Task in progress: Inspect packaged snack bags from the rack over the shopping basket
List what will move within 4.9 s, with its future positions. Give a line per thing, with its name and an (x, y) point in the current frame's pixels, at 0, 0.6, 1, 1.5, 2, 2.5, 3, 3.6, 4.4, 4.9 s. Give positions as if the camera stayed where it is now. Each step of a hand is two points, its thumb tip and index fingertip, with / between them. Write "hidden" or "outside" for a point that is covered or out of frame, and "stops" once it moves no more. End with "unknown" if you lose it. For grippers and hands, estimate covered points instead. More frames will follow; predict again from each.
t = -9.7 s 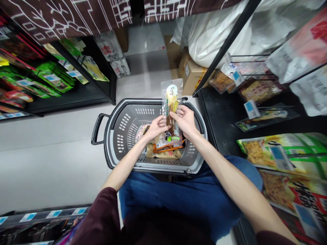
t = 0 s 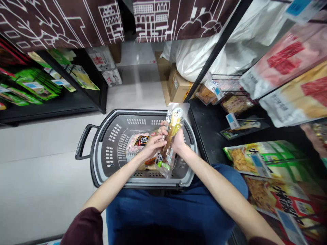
small clear snack packet with yellow panda label: (171, 139) (176, 136) (190, 128) (233, 114) (211, 141) (225, 134) (218, 132) (219, 131) (236, 129) (235, 132)
left hand: (167, 143)/(165, 143) (169, 143)/(166, 142) (169, 143)/(172, 137) (174, 149)/(177, 148) (172, 151)/(172, 152) (172, 152)/(172, 151) (169, 151)/(172, 151) (168, 152)/(171, 150) (168, 150)/(172, 150) (161, 137)/(162, 134)
right hand: (171, 121)/(162, 125) (180, 108)/(170, 105) (197, 98)/(194, 97) (248, 99)/(242, 97) (220, 123)/(219, 125) (234, 124)/(233, 122) (235, 121)/(235, 121) (235, 120)/(235, 121) (253, 123)/(255, 123) (228, 130)/(235, 126)

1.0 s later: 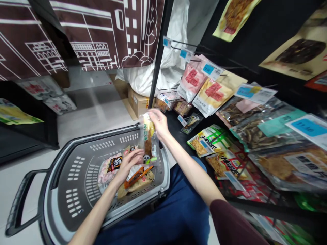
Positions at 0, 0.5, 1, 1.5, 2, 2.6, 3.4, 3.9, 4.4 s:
small clear snack packet with yellow panda label: (149, 139) (176, 119) (175, 142) (182, 133) (177, 133) (177, 132) (188, 127) (189, 129) (189, 127)
left hand: (141, 157)/(143, 150) (146, 161)/(149, 159) (145, 164)/(145, 164) (145, 165)/(146, 164) (143, 165)/(145, 163) (142, 166)/(145, 163) (142, 165)/(145, 162) (132, 154)/(133, 151) (115, 148)/(115, 146)
right hand: (150, 113)/(148, 113) (182, 106)/(179, 105) (177, 125)/(177, 127) (185, 124)/(185, 123) (185, 121)/(185, 121) (185, 120)/(185, 121) (196, 120)/(197, 119) (184, 129)/(187, 125) (163, 142)/(167, 141)

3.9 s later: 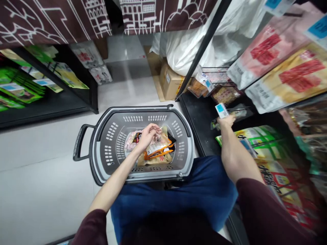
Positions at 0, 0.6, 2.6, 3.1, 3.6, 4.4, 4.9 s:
gold and clear bag of pink olives: (136, 139) (136, 139) (144, 132) (144, 137) (141, 137) (160, 115) (167, 119)
left hand: (157, 132)/(158, 129) (143, 122)/(143, 120) (141, 121)/(140, 119) (138, 122)/(138, 119) (139, 121)/(139, 119) (156, 129)/(150, 117) (161, 140)/(162, 128)
right hand: (219, 120)/(224, 115) (190, 128)/(194, 128) (148, 131)/(151, 131) (153, 140)/(155, 137) unknown

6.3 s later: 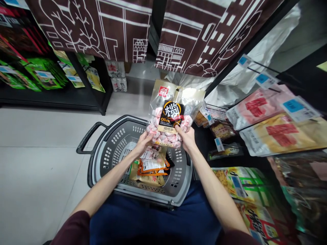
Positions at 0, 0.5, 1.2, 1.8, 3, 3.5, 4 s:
gold and clear bag of pink olives: (173, 114) (173, 115) (176, 119) (177, 119) (176, 120) (188, 131) (201, 143)
left hand: (154, 135)/(155, 131) (156, 134)/(158, 134) (162, 138)/(161, 134) (162, 139)/(161, 135) (164, 140)/(161, 138) (172, 158)/(171, 138) (175, 158)/(175, 151)
right hand: (175, 127)/(177, 124) (184, 121)/(180, 123) (188, 122)/(186, 119) stops

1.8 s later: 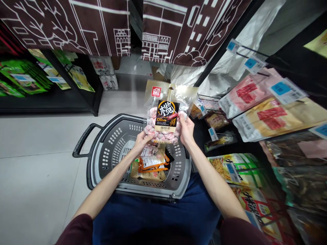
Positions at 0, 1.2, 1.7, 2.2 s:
gold and clear bag of pink olives: (168, 113) (168, 114) (180, 124) (193, 135)
left hand: (155, 135)/(154, 131) (156, 136)/(155, 134) (166, 153)/(164, 133) (169, 153)/(169, 146)

